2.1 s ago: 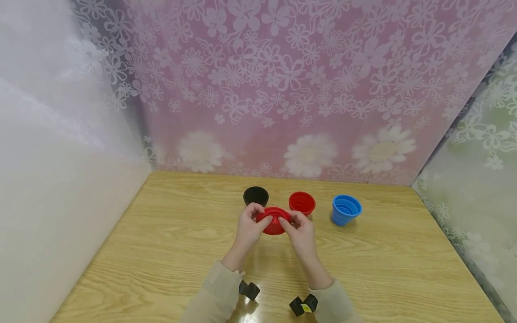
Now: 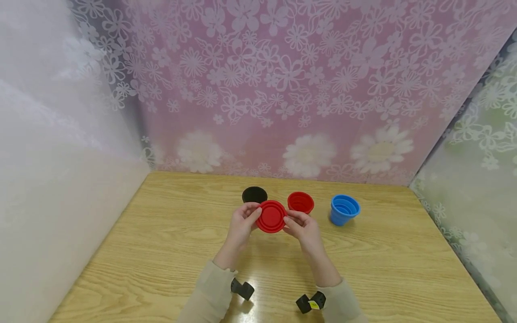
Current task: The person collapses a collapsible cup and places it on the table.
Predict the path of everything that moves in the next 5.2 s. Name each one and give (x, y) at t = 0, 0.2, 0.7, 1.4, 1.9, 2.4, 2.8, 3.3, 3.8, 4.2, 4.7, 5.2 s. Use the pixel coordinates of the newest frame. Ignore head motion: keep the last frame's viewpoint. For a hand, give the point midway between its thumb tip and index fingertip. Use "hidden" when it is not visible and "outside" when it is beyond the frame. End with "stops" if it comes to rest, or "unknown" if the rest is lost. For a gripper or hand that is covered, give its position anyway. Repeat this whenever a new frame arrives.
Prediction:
red collapsible cup: (271, 217) (271, 217) (276, 214) (277, 214) (277, 214) (277, 215) (276, 215) (275, 217) (273, 217) (264, 218) (240, 220) (224, 214)
left hand: (268, 207) (268, 207) (268, 211) (269, 213) (269, 214) (268, 213) (266, 212) (267, 215) (265, 214) (257, 213) (234, 215) (219, 209)
right hand: (291, 214) (291, 214) (294, 213) (296, 213) (296, 213) (295, 213) (294, 215) (295, 213) (293, 214) (283, 214) (258, 215) (241, 212)

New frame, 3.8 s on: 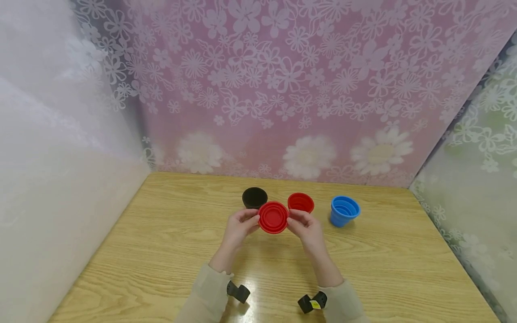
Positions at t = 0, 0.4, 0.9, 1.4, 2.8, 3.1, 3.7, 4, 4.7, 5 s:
red collapsible cup: (273, 218) (264, 218) (240, 220) (224, 215) (217, 210) stops
left hand: (266, 214) (258, 213) (234, 216) (219, 210) (212, 210) (212, 209) (209, 206) (218, 205) (239, 207) (246, 203)
right hand: (294, 215) (283, 215) (258, 216) (241, 213) (234, 211) (232, 206) (235, 207) (240, 209) (269, 211) (273, 206)

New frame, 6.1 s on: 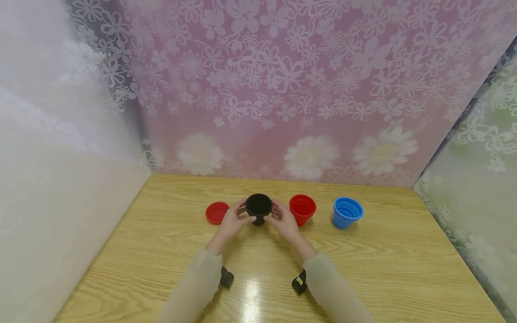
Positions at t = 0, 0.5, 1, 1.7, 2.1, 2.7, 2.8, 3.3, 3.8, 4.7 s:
black collapsible cup: (258, 208) (266, 221) (268, 232) (267, 228) (268, 227) (270, 230) (270, 231) (269, 234) (271, 234) (275, 233)
left hand: (257, 206) (261, 215) (265, 215) (262, 216) (263, 215) (267, 218) (269, 219) (270, 219) (273, 219) (276, 221)
right hand: (273, 207) (281, 216) (284, 217) (284, 221) (285, 221) (283, 219) (283, 219) (282, 221) (284, 221) (286, 220)

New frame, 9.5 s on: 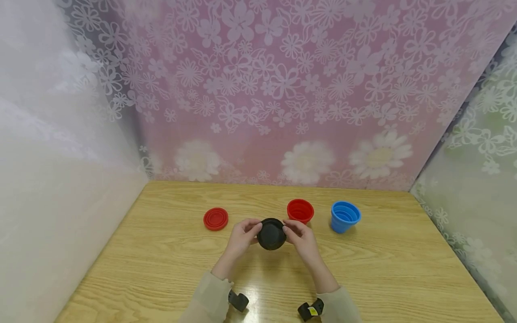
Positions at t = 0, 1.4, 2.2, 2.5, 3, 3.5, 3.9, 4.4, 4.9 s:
black collapsible cup: (271, 234) (274, 234) (272, 226) (272, 230) (273, 231) (271, 230) stops
left hand: (267, 224) (270, 226) (267, 221) (267, 224) (269, 224) (270, 219) (270, 217) (271, 210) (273, 214)
right hand: (288, 224) (290, 221) (289, 220) (288, 220) (287, 219) (285, 217) (283, 213) stops

